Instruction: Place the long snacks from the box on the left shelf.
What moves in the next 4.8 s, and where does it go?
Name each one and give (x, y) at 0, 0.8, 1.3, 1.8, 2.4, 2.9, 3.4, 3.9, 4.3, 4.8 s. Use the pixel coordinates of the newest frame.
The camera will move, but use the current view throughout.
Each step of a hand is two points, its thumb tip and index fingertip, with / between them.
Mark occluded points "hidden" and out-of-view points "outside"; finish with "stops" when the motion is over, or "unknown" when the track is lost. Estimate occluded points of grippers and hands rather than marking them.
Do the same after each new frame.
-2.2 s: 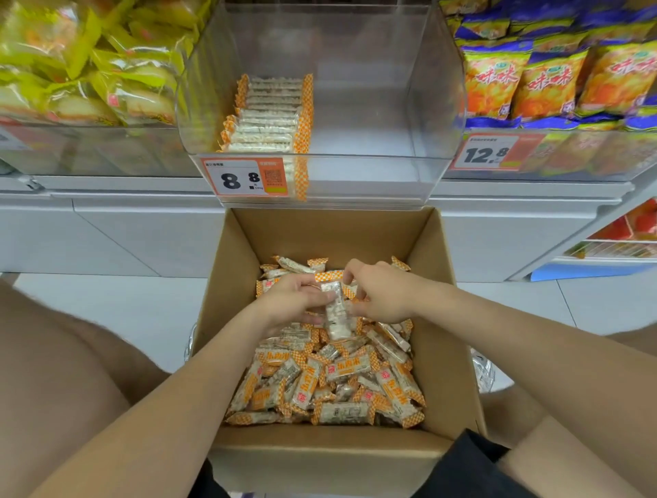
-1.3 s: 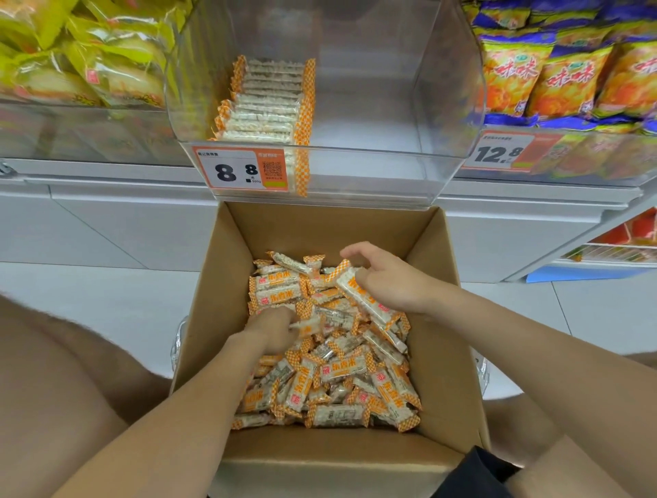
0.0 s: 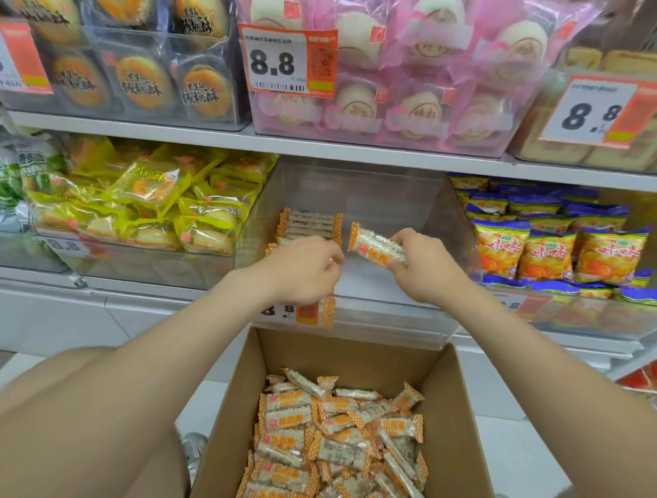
orange and white snack bar: (375, 249) (360, 234) (359, 232) (367, 233) stops
orange and white snack bar: (380, 241) (362, 225) (361, 223) (366, 223) stops
orange and white snack bar: (397, 427) (397, 427) (397, 427) (397, 427) (396, 428) (381, 419) (404, 416) (390, 392) (384, 374) (404, 304)
orange and white snack bar: hidden hidden hidden (342, 456) (342, 456) (348, 442) (358, 440) (346, 396) (353, 368) (390, 299)
left hand: (333, 264)/(336, 260) (337, 274)/(327, 248) (341, 265)/(328, 252) (327, 417)/(324, 416) (316, 446)/(325, 422) (334, 435)/(333, 427) (349, 439)/(365, 409) (344, 378)/(345, 332) (364, 344)/(368, 320) (396, 344)/(400, 290)
right hand: (392, 262)/(397, 247) (377, 236)/(389, 221) (376, 229)/(395, 211) (385, 407)/(377, 412) (394, 475)/(390, 439) (386, 415)/(383, 400) (402, 395)/(393, 364) (406, 376)/(402, 345) (413, 352)/(414, 329) (433, 301)/(445, 286)

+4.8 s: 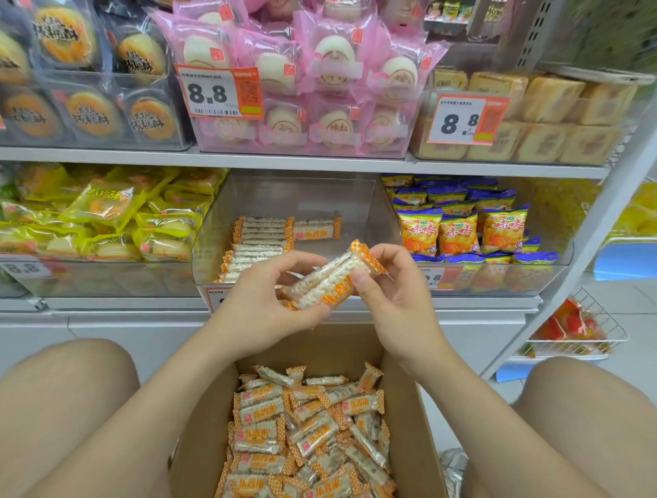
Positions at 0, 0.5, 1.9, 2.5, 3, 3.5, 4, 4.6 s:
orange and white snack bar: (336, 280) (313, 241) stops
orange and white snack bar: (320, 275) (316, 230) stops
orange and white snack bar: (361, 404) (361, 404) (361, 404) (357, 405) (354, 406) (349, 406) (327, 415) (318, 348)
orange and white snack bar: hidden hidden (256, 358) hidden hidden (265, 387) (299, 395) (308, 341)
left hand: (329, 311)/(328, 268) (301, 241)/(291, 202) (287, 244)/(289, 255) (292, 370)/(288, 372) (264, 408)/(276, 381) (282, 415)/(284, 403) (300, 405)/(299, 382) (331, 332)/(325, 306)
right hand: (354, 273)/(362, 261) (331, 247)/(325, 233) (311, 263)/(313, 262) (354, 386)/(351, 387) (368, 430)/(358, 387) (366, 411)/(357, 393) (328, 391)/(319, 370) (337, 323)/(342, 296)

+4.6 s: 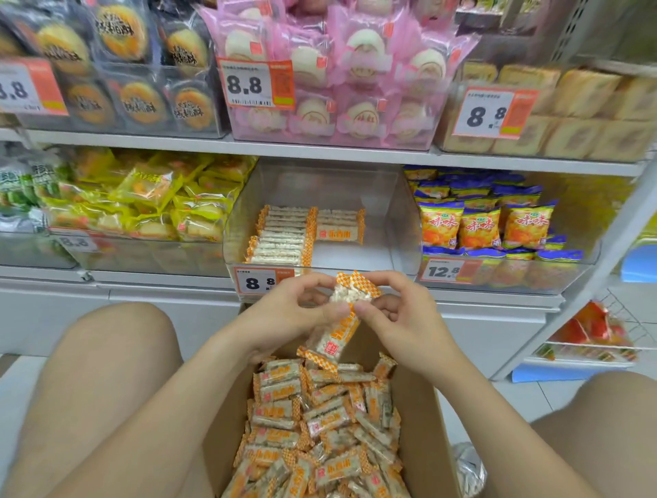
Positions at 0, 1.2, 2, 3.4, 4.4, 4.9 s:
orange and white snack bar: (337, 327) (332, 242) (338, 243) (338, 243) (338, 243) hidden
orange and white snack bar: (328, 319) (332, 234) (338, 234) (338, 234) (338, 234) hidden
orange and white snack bar: (341, 467) (341, 467) (341, 467) (344, 443) (341, 281) (331, 213)
orange and white snack bar: hidden hidden hidden (306, 461) (322, 302) (336, 207)
left hand: (350, 312)/(346, 289) (305, 254)/(304, 241) (316, 330)/(316, 332) (297, 486)/(306, 462) (326, 292)/(334, 280) (293, 226)/(309, 217)
right hand: (356, 304)/(362, 279) (352, 244)/(353, 234) (346, 339)/(346, 349) (356, 448)/(352, 425) (331, 307)/(352, 287) (335, 226)/(340, 211)

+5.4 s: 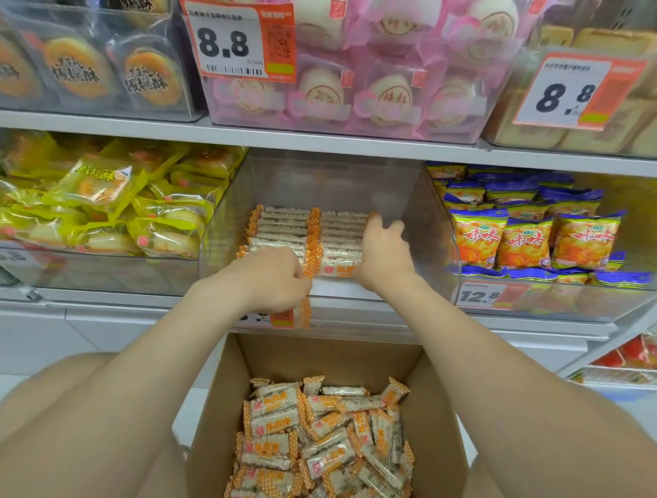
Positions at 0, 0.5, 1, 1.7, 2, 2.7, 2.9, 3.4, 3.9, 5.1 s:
orange and white snack bar: hidden hidden hidden outside outside outside outside (298, 446) (333, 336) (339, 274)
orange and white snack bar: hidden hidden hidden outside outside outside outside (356, 440) (378, 328) (339, 286)
left hand: (298, 279)/(281, 290) (305, 271)/(299, 295) (322, 299)/(319, 309) (291, 478)/(284, 482) outside (311, 484)/(301, 482) (304, 462)/(298, 461) (311, 407)/(315, 427) (340, 340)/(335, 310) (305, 278)/(305, 290)
right hand: (363, 269)/(374, 229) (358, 269)/(367, 258) (373, 274)/(358, 266) (375, 487)/outside outside outside outside/(355, 475) (338, 414)/(346, 396) (387, 342)/(383, 299) (360, 286)/(356, 270)

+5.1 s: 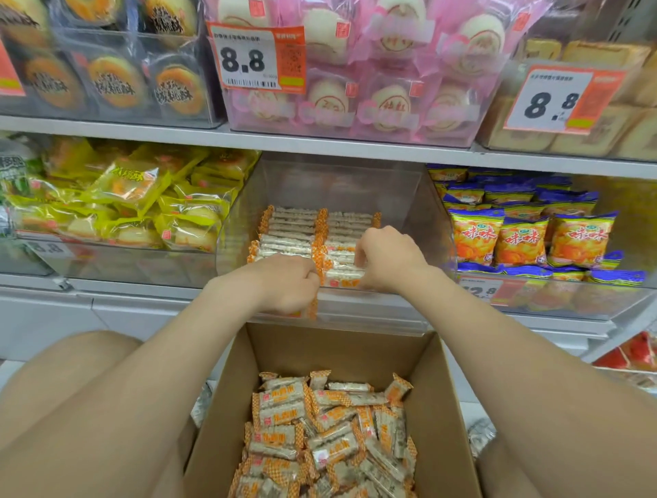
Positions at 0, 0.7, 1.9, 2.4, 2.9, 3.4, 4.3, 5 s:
orange and white snack bar: (281, 395) (281, 395) (281, 395) (287, 401) (307, 403) (323, 402) (334, 368) (361, 267)
orange and white snack bar: hidden hidden hidden hidden (346, 398) (344, 378) (346, 346) (363, 274)
left hand: (312, 271)/(311, 283) (313, 270)/(308, 292) (276, 452)/(278, 442) (268, 447)/(275, 416) (304, 415)/(302, 397) (309, 379)/(328, 383) (316, 339)/(318, 347) (286, 306)/(298, 277)
right hand: (363, 281)/(360, 266) (359, 287)/(383, 271) (368, 442)/(373, 454) (361, 429)/(350, 386) (339, 413)/(354, 400) (360, 370)/(364, 377) (360, 375)/(360, 331) (381, 280)/(379, 258)

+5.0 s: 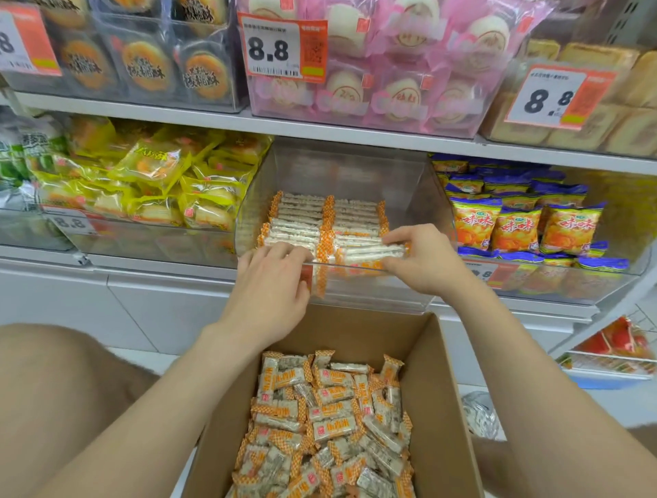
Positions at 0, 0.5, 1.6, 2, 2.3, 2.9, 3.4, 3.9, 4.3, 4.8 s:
orange and white snack bar: (368, 249) (355, 272) (356, 270) (356, 270) (356, 270) (356, 270) hidden hidden hidden hidden
orange and white snack bar: (368, 258) (356, 283) (354, 283) (354, 283) (354, 283) (354, 283) hidden hidden hidden hidden
orange and white snack bar: hidden hidden (379, 400) (365, 424) (370, 404) (369, 340) (360, 290) (383, 259) (378, 270) (379, 283)
orange and white snack bar: hidden hidden hidden (311, 406) (323, 407) (346, 346) (365, 280) (384, 251) (378, 261) (379, 274)
left hand: (300, 281)/(310, 255) (300, 276)/(310, 257) (301, 422)/(318, 407) (318, 435)/(317, 413) (315, 414)/(322, 398) (337, 367)/(350, 323) (351, 288)/(362, 254) (353, 283)/(347, 287) (348, 297)/(343, 284) (349, 285)/(359, 271)
right hand: (387, 260)/(385, 241) (364, 280)/(377, 260) (379, 436)/(378, 427) (373, 422)/(369, 400) (374, 402)/(383, 376) (383, 363)/(386, 345) (374, 304)/(366, 269) (413, 257)/(391, 241) (399, 271)/(387, 252) (391, 288)/(390, 266)

